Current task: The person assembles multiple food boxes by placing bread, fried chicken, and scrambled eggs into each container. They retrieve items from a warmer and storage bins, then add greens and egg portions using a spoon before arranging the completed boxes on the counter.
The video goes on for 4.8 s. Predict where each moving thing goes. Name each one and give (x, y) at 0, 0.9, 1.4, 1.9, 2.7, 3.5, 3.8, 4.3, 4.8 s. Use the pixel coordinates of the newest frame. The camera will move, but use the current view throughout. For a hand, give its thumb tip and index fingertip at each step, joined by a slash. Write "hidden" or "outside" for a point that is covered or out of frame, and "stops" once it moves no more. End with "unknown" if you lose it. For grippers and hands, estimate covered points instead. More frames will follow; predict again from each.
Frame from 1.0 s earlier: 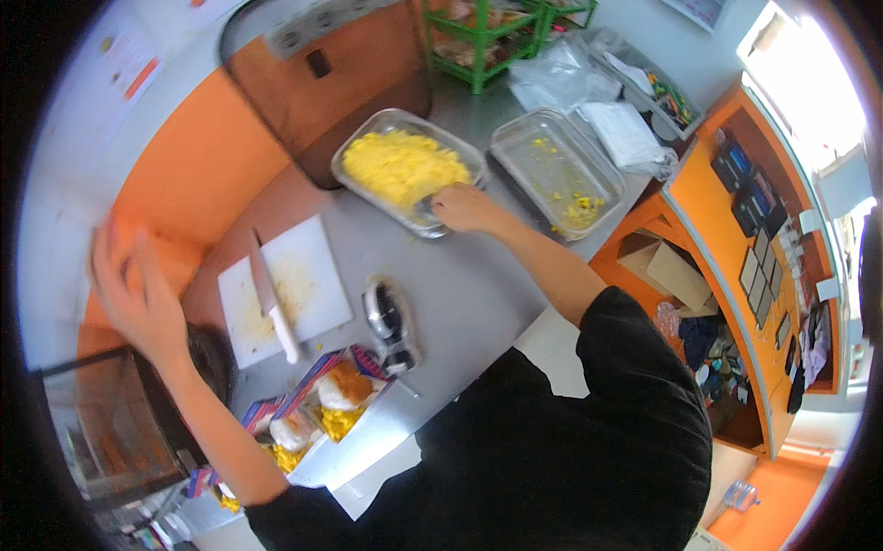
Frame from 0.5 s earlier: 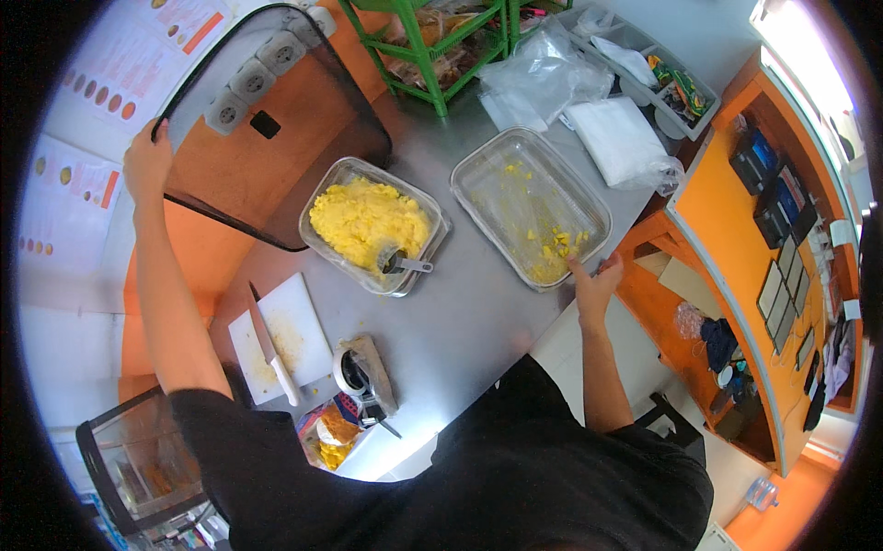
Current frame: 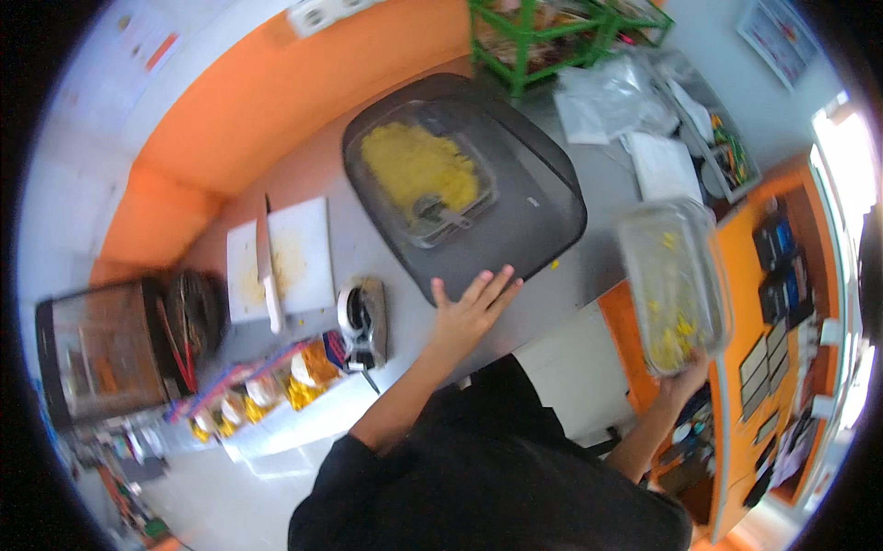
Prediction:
metal tray with egg scraps and cling film: (672, 287) (241, 507) (228, 542) (203, 532) (184, 540) (173, 534) (165, 524) (158, 525) (147, 515)
left hand: (488, 301)/(516, 281) (267, 513)/(264, 510) (237, 544)/outside (213, 544)/(215, 543) (186, 544)/(188, 544) (179, 541)/(180, 540) (166, 526)/(167, 527) (163, 529)/(163, 531) (148, 517)/(148, 516)
right hand: (695, 345)/(693, 332) (250, 498)/(229, 473) (223, 531)/(207, 522) (195, 519)/(194, 515) (178, 531)/(178, 531) (168, 527)/(168, 527) (161, 518)/(161, 517) (155, 520)/(155, 518) (143, 511)/(142, 509)

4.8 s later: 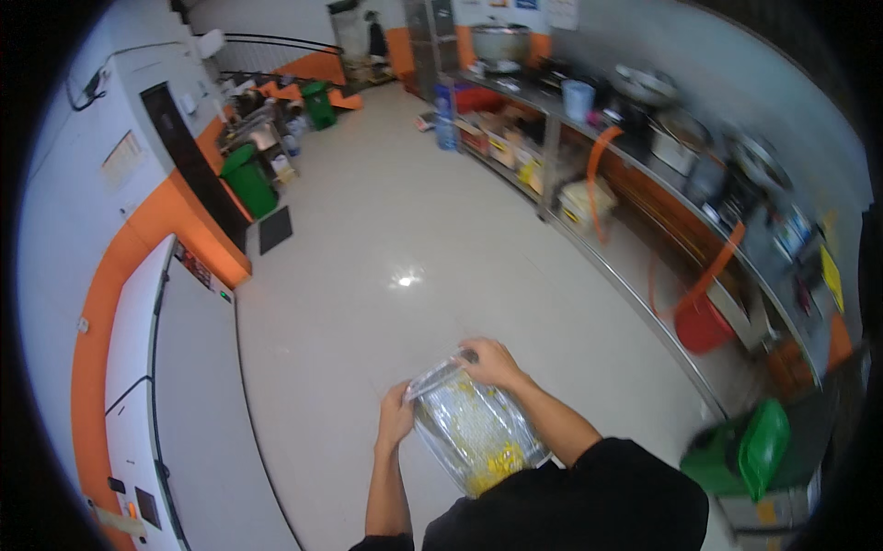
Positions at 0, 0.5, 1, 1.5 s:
metal tray with egg scraps and cling film: (476, 427) (352, 233) (325, 172) (313, 139)
left hand: (411, 387)/(414, 377) (314, 225)/(319, 225) (301, 165)/(304, 163) (298, 138)/(295, 138)
right hand: (458, 354)/(463, 339) (351, 184)/(357, 189) (334, 147)/(335, 147) (319, 125)/(318, 128)

